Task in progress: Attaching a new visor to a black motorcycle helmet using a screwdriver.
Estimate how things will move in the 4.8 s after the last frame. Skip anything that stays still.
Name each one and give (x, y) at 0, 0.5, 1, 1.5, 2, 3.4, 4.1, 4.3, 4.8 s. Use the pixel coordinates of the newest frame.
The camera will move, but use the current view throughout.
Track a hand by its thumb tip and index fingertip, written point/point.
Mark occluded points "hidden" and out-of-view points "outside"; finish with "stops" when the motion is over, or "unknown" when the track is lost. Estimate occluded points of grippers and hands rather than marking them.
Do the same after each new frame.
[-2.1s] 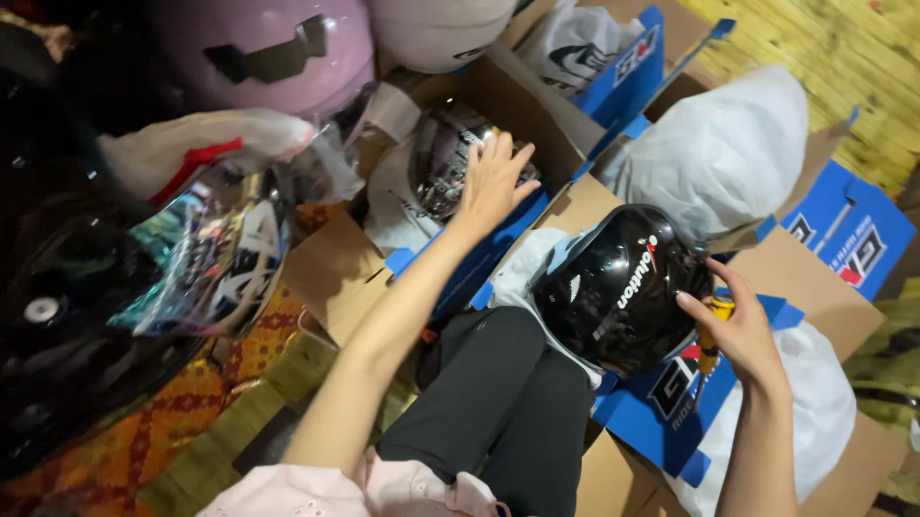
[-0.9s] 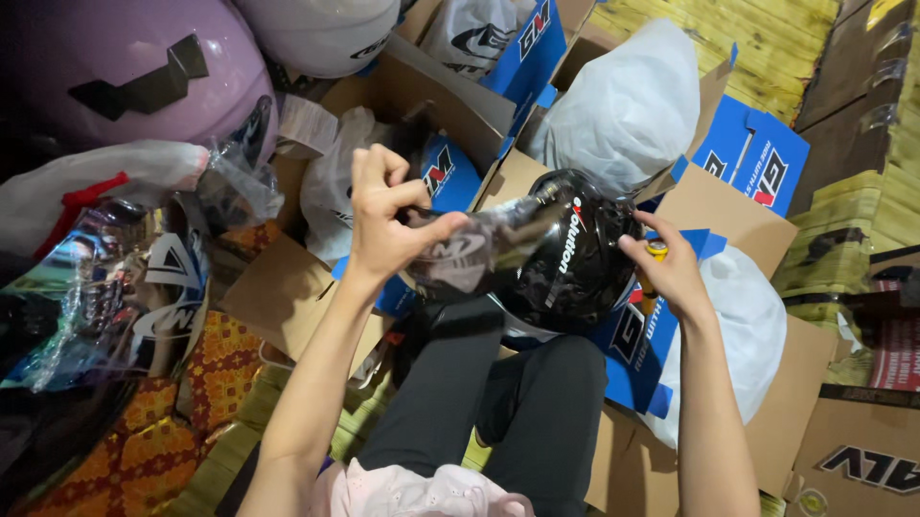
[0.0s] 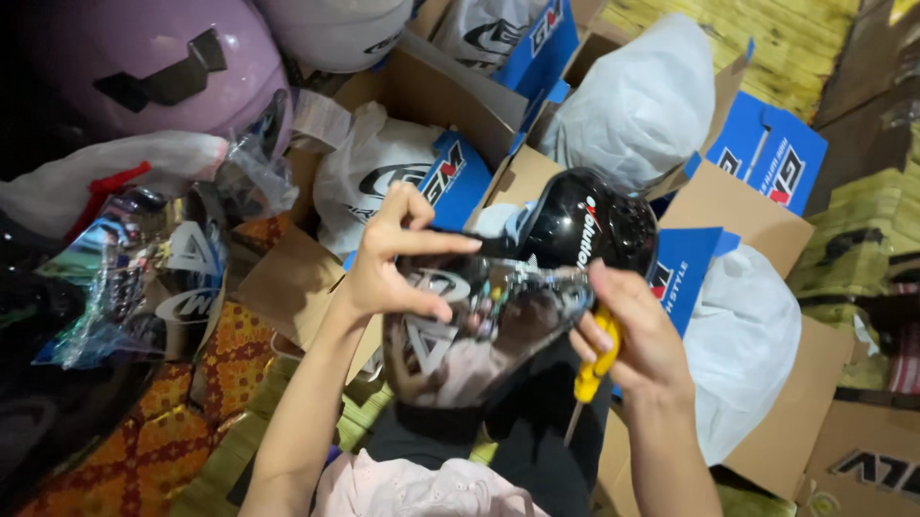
black Evolution helmet: (592, 230) (592, 230) (592, 230) (592, 230) (592, 230) (586, 245) (576, 260) stops
tinted visor with white logos: (474, 327) (484, 333) (463, 357) (709, 322) hidden (596, 122) (594, 162) (599, 161) (608, 177)
plain smoke visor: (438, 244) (411, 245) (389, 245) (385, 110) (378, 161) stops
yellow-handled screwdriver: (592, 371) (561, 388) (588, 397) hidden hidden (650, 277) (637, 298) stops
left hand: (455, 329)/(470, 252) (521, 402)/(524, 286) (413, 267)/(397, 226) (476, 199)/(470, 184) (439, 225)/(435, 228) (582, 117)/(587, 126) (606, 146)/(598, 155) (608, 138)/(599, 148) (612, 191)/(599, 188)
right hand: (597, 279)/(558, 293) (562, 310)/(543, 330) (621, 316)/(588, 326) (822, 381)/(823, 354) unknown

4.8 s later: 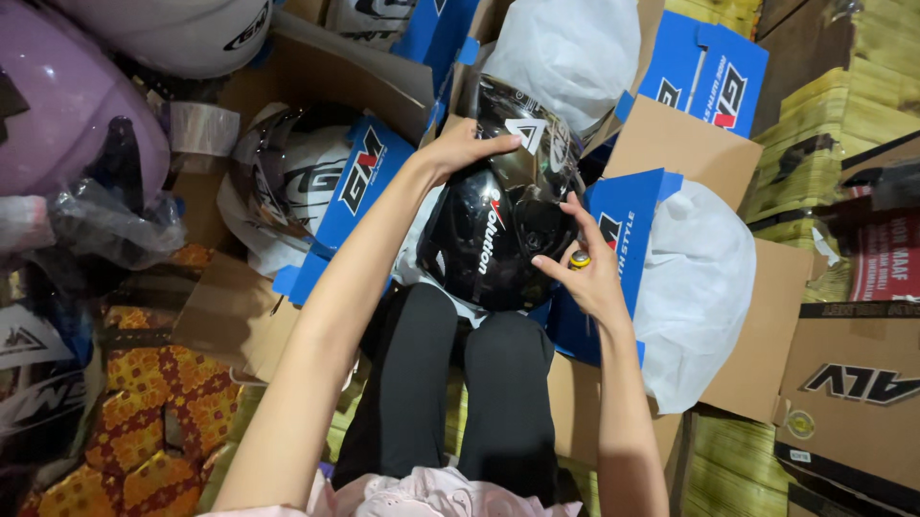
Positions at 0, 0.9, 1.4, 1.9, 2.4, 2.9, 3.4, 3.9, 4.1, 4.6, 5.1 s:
tinted visor with white logos: (528, 136) (527, 151) (526, 150) (530, 150) (528, 151) (530, 155) (534, 154) (541, 153) (543, 155) (540, 157) (537, 165)
yellow-handled screwdriver: (579, 260) (570, 267) (571, 266) (567, 267) (564, 268) (560, 272) (564, 268) (566, 267) (567, 269) (561, 274) (557, 281)
left hand: (533, 152)/(522, 149) (530, 159)/(510, 125) (528, 160)/(510, 126) (541, 161)/(520, 98) (533, 165)/(519, 108) (541, 169)/(521, 115) (537, 172)/(518, 127) (541, 175)/(510, 143) (544, 175)/(510, 145) (536, 174)/(521, 133) (534, 185)/(516, 130)
right hand: (534, 268)/(565, 213) (535, 270)/(562, 218) (532, 270)/(562, 219) (531, 269)/(557, 214) (532, 274)/(555, 221) (530, 275)/(557, 222) (530, 276)/(555, 222) (537, 277)/(561, 227) (537, 277)/(563, 226) (526, 285)/(562, 217) (521, 291)/(568, 214)

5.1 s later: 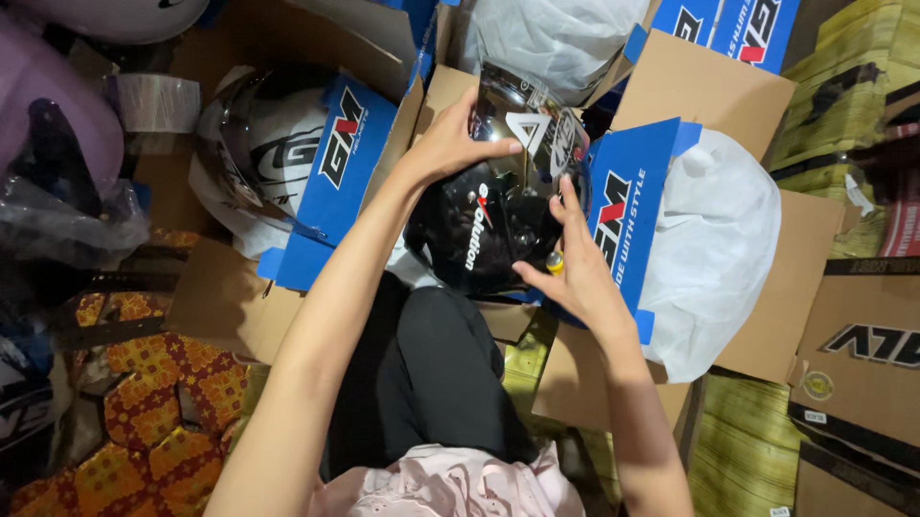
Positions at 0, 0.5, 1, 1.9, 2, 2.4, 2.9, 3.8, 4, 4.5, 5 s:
black Evolution helmet: (486, 224) (480, 221) (485, 216) (504, 210) (499, 206) (484, 200) (487, 206) (503, 199) (506, 192) (511, 183) (511, 183)
tinted visor with white logos: (529, 131) (524, 121) (527, 119) (528, 112) (526, 113) (525, 114) (525, 113) (531, 99) (531, 88) (532, 80) (529, 80)
yellow-handled screwdriver: (555, 263) (551, 253) (553, 254) (557, 244) (555, 244) (555, 244) (558, 242) (678, 203) (656, 190) (647, 158) (646, 153)
left hand: (526, 156)/(504, 89) (524, 137)/(511, 77) (527, 143)/(512, 77) (488, 209)/(480, 172) (515, 233)/(495, 197) (540, 238)/(533, 231) (547, 239)/(537, 220) (558, 215)/(558, 183) (558, 206)/(557, 172) (568, 200)/(565, 161) (567, 200)/(564, 161)
right hand: (516, 274)/(565, 187) (513, 270)/(545, 190) (515, 263)/(556, 184) (512, 257)/(544, 189) (512, 258)/(543, 188) (517, 260)/(543, 188) (515, 257)/(545, 187) (804, 148)/(769, 175) (779, 148)/(742, 179) (762, 106)/(729, 123) (745, 98)/(715, 122)

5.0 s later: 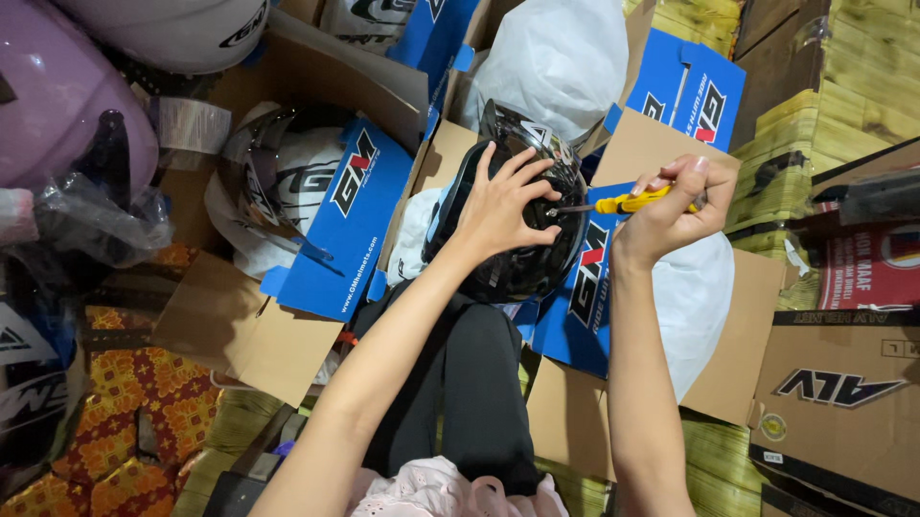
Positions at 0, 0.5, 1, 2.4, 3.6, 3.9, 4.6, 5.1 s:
yellow-handled screwdriver: (630, 203) (626, 198) (622, 178) (613, 177) (621, 172) (626, 177) (622, 173) (617, 168)
left hand: (559, 241)/(558, 207) (559, 237)/(556, 202) (560, 233)/(557, 201) (573, 239)/(560, 199) (578, 233)/(565, 196) stops
right hand: (706, 165)/(684, 181) (704, 162)/(684, 178) (680, 145)/(659, 166) (611, 152)/(669, 163) (613, 166)/(657, 143) (625, 192)/(648, 153) (628, 185)/(654, 144) (638, 140)/(659, 142)

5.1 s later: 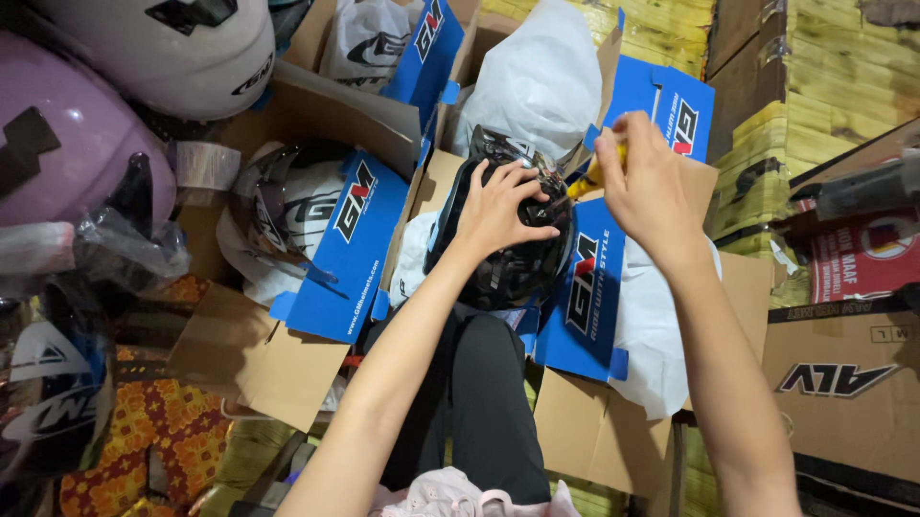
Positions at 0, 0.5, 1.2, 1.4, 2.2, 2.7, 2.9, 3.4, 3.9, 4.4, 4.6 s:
right hand: (601, 152)/(621, 153) (592, 151)/(626, 160) (587, 163)/(598, 166) (600, 176)/(580, 160) (576, 169)/(603, 149) (580, 169)/(592, 138) (573, 164)/(600, 148) (584, 149)/(620, 162) (579, 147)/(611, 147) (571, 154)/(610, 160) (589, 165)/(586, 123)

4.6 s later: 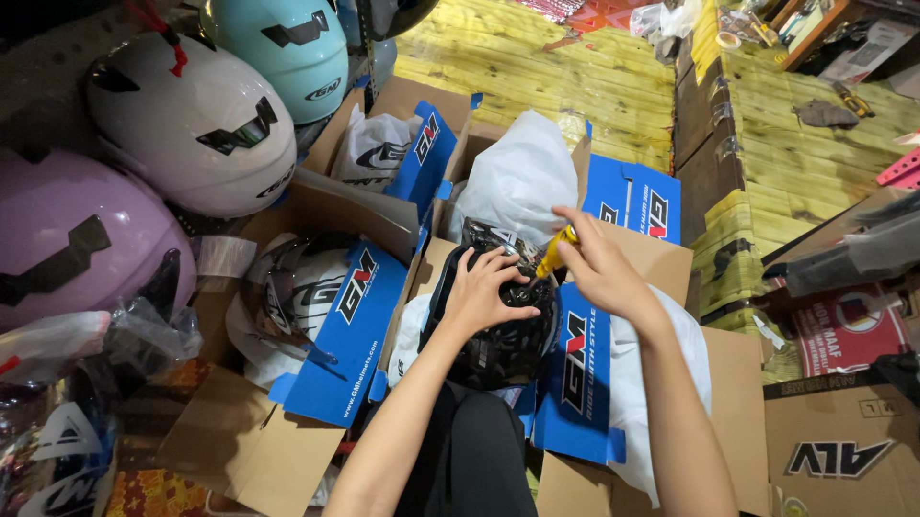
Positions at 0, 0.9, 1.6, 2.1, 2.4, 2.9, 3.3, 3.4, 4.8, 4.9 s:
black Evolution helmet: (492, 316) (495, 323) (492, 323) (494, 320) (493, 322) (494, 321) (532, 314) (538, 314) (494, 312) (491, 313)
tinted visor with white logos: (497, 240) (501, 245) (498, 242) (496, 242) (496, 242) (492, 247) (487, 228) (489, 227) (516, 263) (513, 262)
yellow-handled screwdriver: (555, 254) (559, 257) (558, 256) (558, 254) (562, 254) (579, 387) hidden hidden (579, 343) (598, 327)
left hand: (539, 323)/(527, 293) (542, 325)/(528, 294) (540, 321)/(526, 293) (541, 322)/(525, 294) (537, 323)/(526, 289) (459, 281)/(459, 295) (426, 317)/(468, 306) (428, 314)/(471, 307) (511, 327)/(498, 274) (509, 325)/(501, 278)
right hand: (561, 253)/(556, 218) (547, 254)/(562, 235) (550, 250)/(572, 235) (549, 257)/(572, 235) (557, 252)/(585, 237) (580, 326)/(578, 342) (515, 360)/(545, 330) (531, 363)/(550, 335) (548, 344)/(576, 324) (574, 325)/(586, 320)

